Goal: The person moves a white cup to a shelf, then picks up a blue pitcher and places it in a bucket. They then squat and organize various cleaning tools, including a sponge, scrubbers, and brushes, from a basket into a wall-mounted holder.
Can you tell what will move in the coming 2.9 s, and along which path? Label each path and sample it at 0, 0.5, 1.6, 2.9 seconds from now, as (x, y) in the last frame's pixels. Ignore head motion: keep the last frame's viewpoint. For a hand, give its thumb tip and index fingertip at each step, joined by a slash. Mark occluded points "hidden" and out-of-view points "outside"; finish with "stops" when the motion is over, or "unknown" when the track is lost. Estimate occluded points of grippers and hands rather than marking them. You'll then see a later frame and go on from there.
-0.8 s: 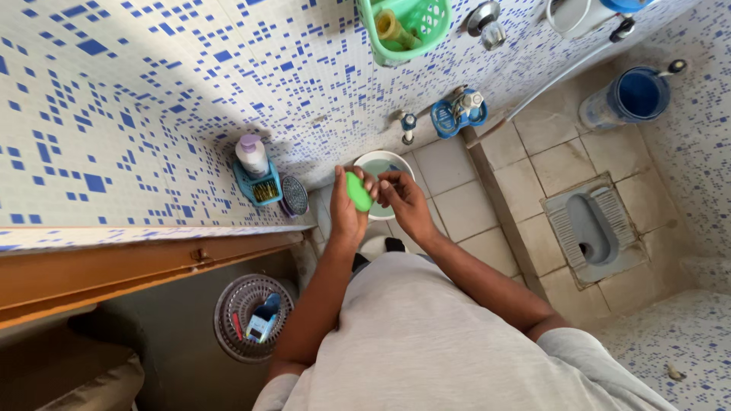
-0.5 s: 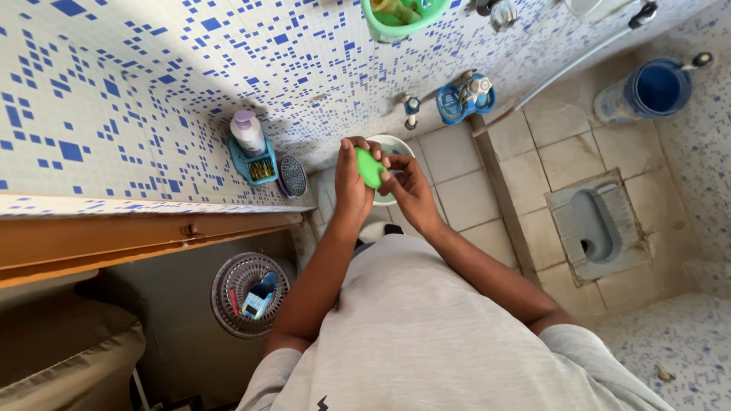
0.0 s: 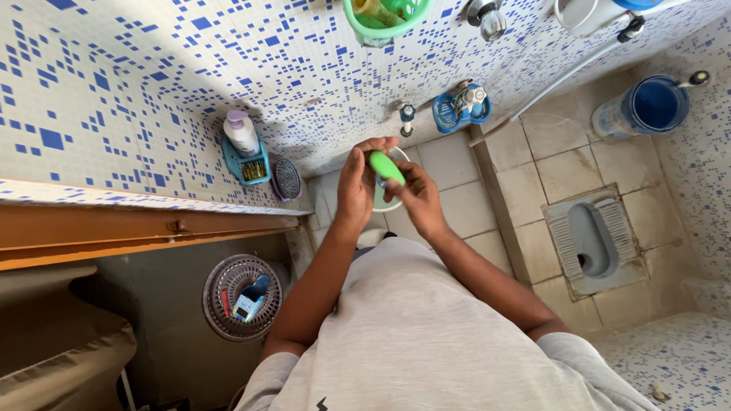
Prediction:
green oval scrubber: (386, 168) (392, 174) (364, 187) (373, 189)
left hand: (359, 152)/(381, 145) (384, 172)/(388, 146) (355, 178)/(359, 168) (364, 179)/(371, 171)
right hand: (393, 181)/(390, 166) (419, 163)/(385, 180) (378, 185)/(363, 183) (388, 189)/(373, 191)

